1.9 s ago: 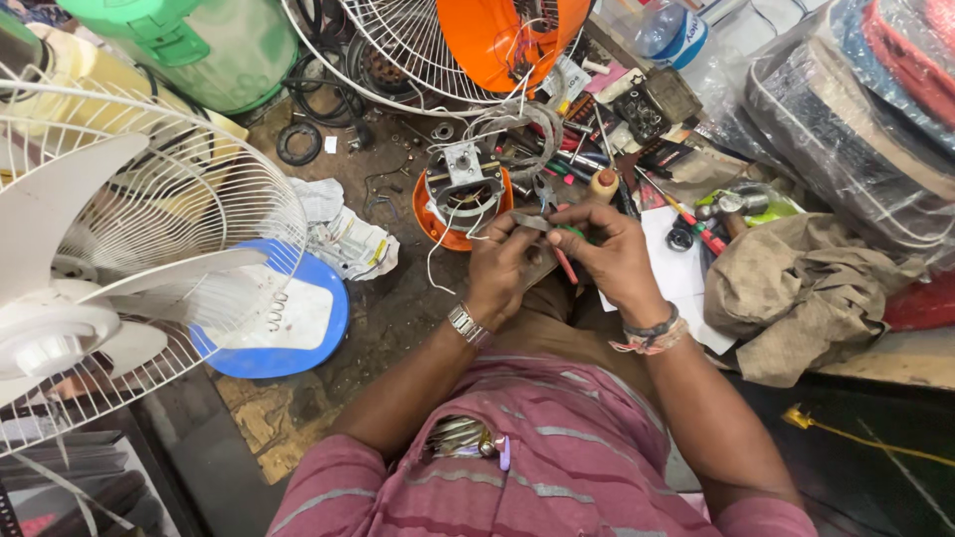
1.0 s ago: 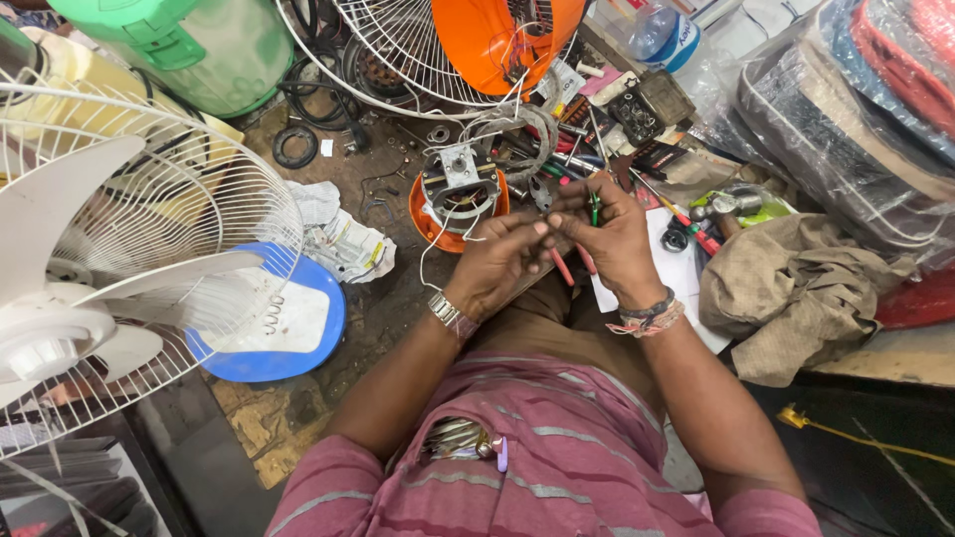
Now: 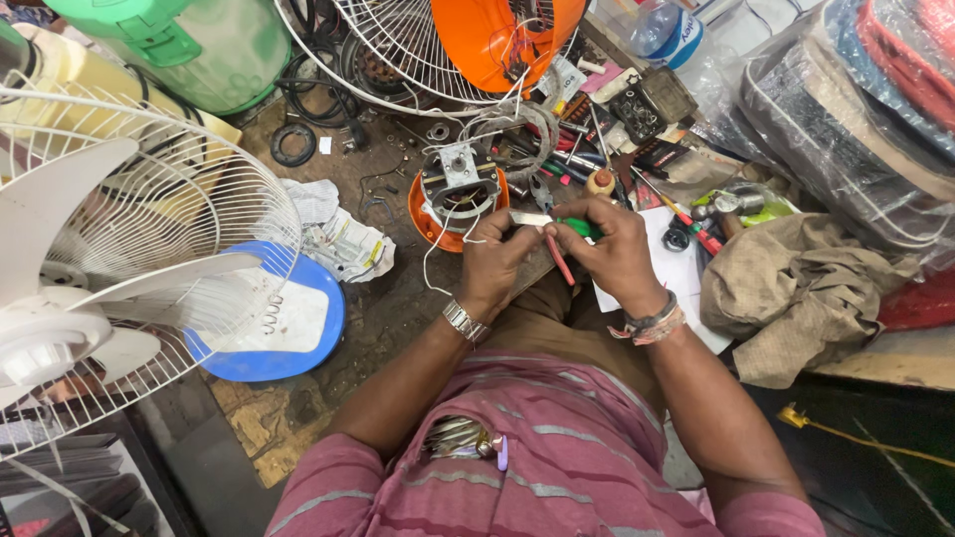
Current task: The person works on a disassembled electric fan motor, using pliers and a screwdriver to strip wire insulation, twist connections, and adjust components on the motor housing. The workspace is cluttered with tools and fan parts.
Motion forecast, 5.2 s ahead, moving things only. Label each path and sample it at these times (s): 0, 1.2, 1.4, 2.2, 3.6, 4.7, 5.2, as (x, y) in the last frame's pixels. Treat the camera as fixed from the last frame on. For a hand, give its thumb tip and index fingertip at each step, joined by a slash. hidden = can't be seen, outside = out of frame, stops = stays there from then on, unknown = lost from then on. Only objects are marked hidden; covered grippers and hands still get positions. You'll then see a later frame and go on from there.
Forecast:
green-handled knife: (555, 224) (562, 223) (563, 223) (556, 248) (568, 221) (628, 202) (566, 221)
left hand: (539, 226)/(543, 224) (532, 223)/(542, 220) (534, 226)/(544, 222) (539, 228)/(545, 228) (526, 213)/(532, 211) (538, 215)/(545, 214) (541, 221)/(548, 217)
right hand: (555, 230)/(562, 215) (559, 235)/(560, 215) (561, 237)/(559, 218) (584, 244)/(550, 213) (563, 232)/(563, 215) (595, 204)/(594, 190) (566, 232)/(566, 208)

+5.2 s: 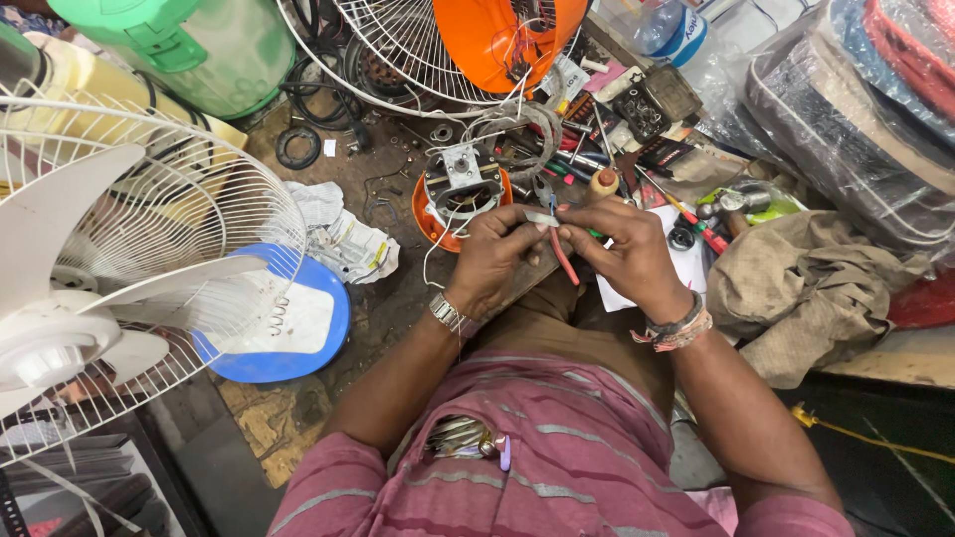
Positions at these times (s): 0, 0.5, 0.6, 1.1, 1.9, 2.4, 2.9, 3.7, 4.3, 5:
green-handled knife: (566, 224) (618, 180) (637, 189) (567, 224) (584, 205) (592, 195) (568, 217) (584, 198) (553, 229) (519, 263)
left hand: (541, 225)/(549, 220) (549, 232)/(556, 230) (543, 222)/(550, 217) (550, 227)/(557, 221) (552, 225)/(557, 221) (541, 224)/(546, 222) (533, 216)/(541, 214) (536, 231)/(544, 227) (523, 223)/(532, 219) (528, 236)/(526, 230)
right hand: (566, 235)/(566, 212) (611, 187)/(613, 169) (621, 189)/(620, 173) (565, 234)/(567, 217) (563, 218)/(563, 200) (566, 205)/(565, 195) (566, 225)/(567, 208) (582, 208)/(587, 193) (536, 251)/(536, 222) (618, 193)/(598, 183)

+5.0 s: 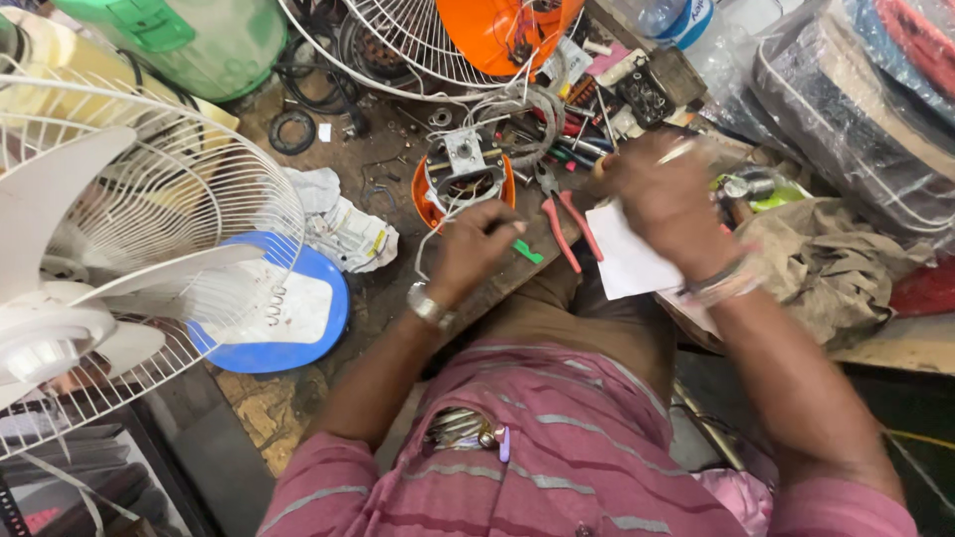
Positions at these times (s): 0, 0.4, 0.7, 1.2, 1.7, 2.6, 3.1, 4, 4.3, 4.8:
white motor lead wire: hidden hidden hidden (508, 215) (519, 204) (530, 262) (537, 231) (540, 213) stops
left hand: (526, 227)/(524, 221) (527, 232)/(529, 230) (528, 254)/(530, 250) (482, 301)/(482, 289) (440, 326)/(442, 317) (505, 256)/(505, 231) (532, 226)/(529, 219) (528, 220)/(531, 217) (531, 222)/(534, 222) (523, 217)/(523, 208)
right hand: (618, 184)/(598, 174) (559, 229)/(544, 188) (552, 250)/(545, 235) (527, 245)/(531, 240) (555, 215)/(552, 204) (560, 285)/(553, 277) (555, 231)/(550, 215) (555, 232)/(568, 183) (550, 231)/(545, 209) (546, 238)/(554, 197)

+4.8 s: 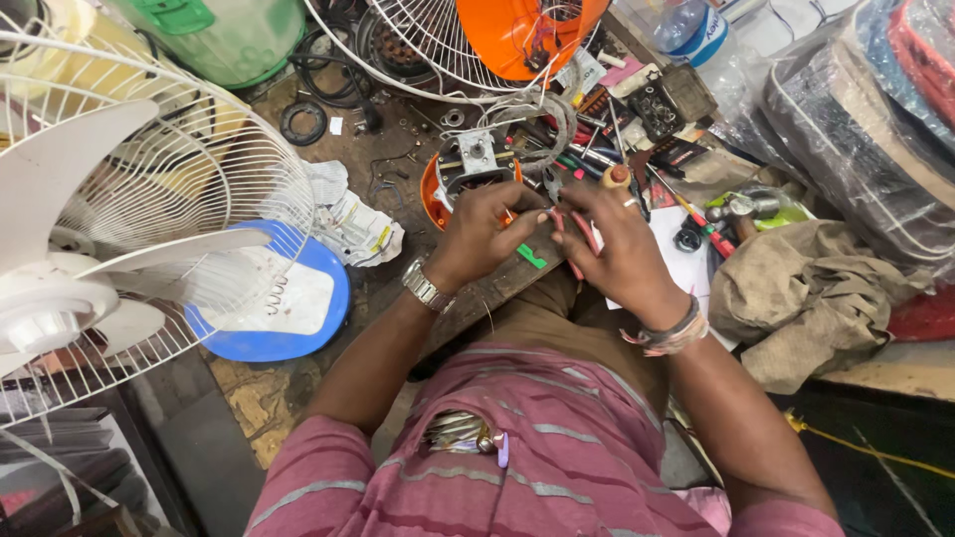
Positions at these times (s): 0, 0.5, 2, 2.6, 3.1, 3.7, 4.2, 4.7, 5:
white motor lead wire: (549, 213) (550, 217) (527, 209) (522, 202) (535, 196) stops
left hand: (537, 217)/(537, 208) (541, 220)/(543, 207) (520, 217)/(520, 200) (514, 209)/(514, 190) stops
right hand: (558, 239)/(569, 198) (563, 233)/(582, 191) (538, 214)/(533, 209) (538, 220)/(553, 188) (547, 221)/(558, 185) (540, 213)/(546, 201) (551, 218)/(547, 201) (545, 214)/(546, 203) (549, 198)/(539, 219)

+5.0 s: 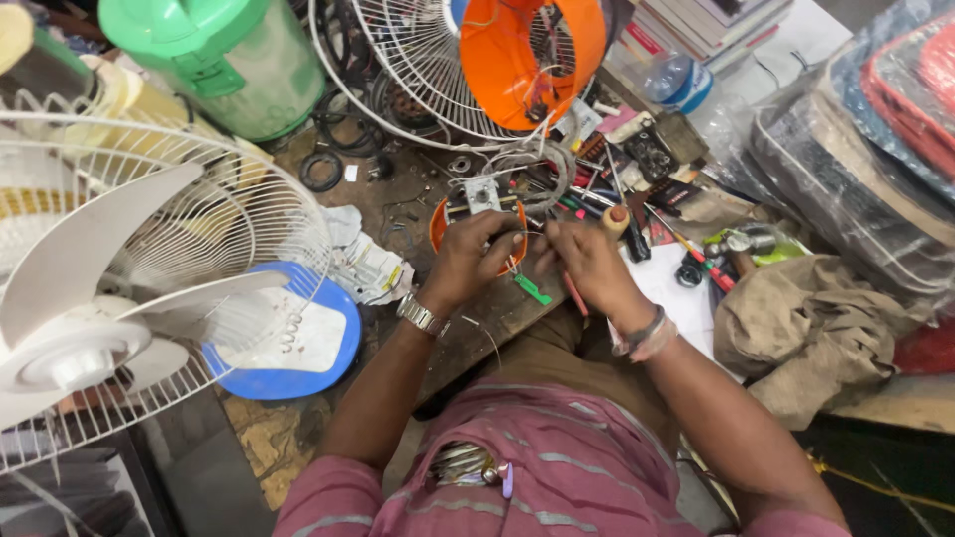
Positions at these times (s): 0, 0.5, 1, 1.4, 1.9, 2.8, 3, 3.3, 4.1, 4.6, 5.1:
red-handled pliers: (571, 276) (571, 276) (571, 276) (571, 276) (571, 276) (571, 276) (571, 276) (571, 276) (571, 276) (571, 276) (559, 233)
white motor lead wire: (533, 233) (533, 230) (533, 230) (531, 225) (544, 234) (534, 230) (531, 229) (530, 237) (516, 244) (536, 262) (536, 262)
left hand: (518, 236)/(519, 222) (518, 237)/(518, 224) (519, 236)/(518, 226) (522, 231)/(521, 225) (532, 241)/(533, 229) (531, 232)/(528, 222) (520, 233)/(518, 226) (516, 234)/(511, 226) (506, 252)/(503, 238) (451, 239)/(430, 214) (418, 251)/(413, 245)
right hand: (546, 228)/(538, 248) (545, 226)/(534, 254) (539, 231)/(532, 251) (541, 233)/(544, 224) (564, 240)/(554, 221) (532, 249)/(543, 203) (530, 245)/(543, 205) (535, 249)/(530, 212) (532, 264)/(526, 249) (598, 227)/(597, 190) (560, 269)/(558, 251)

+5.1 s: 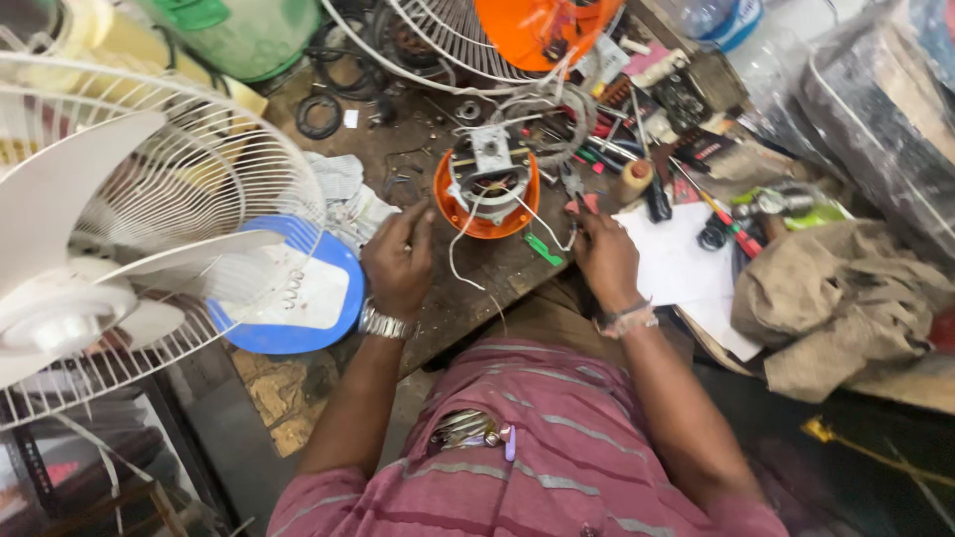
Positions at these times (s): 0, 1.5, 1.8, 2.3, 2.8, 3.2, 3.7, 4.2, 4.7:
red-handled pliers: (579, 203) (606, 221) (611, 207) (607, 206) (610, 207) (594, 205) (593, 192) (577, 196) (583, 203)
left hand: (426, 214)/(421, 208) (486, 178)/(479, 175) (575, 147)/(568, 144) (584, 163)/(580, 154) (551, 175)/(558, 175) (564, 177)/(566, 175) (543, 172)/(546, 159) (551, 162)/(548, 160) (551, 177)/(547, 172)
right hand: (577, 237)/(577, 218) (607, 265)/(598, 234) (605, 275)/(606, 253) (597, 266)/(598, 248) (611, 251)/(603, 224) (589, 260)/(586, 252) (582, 238)/(590, 219) (573, 251)/(575, 242) (583, 260)/(593, 208)

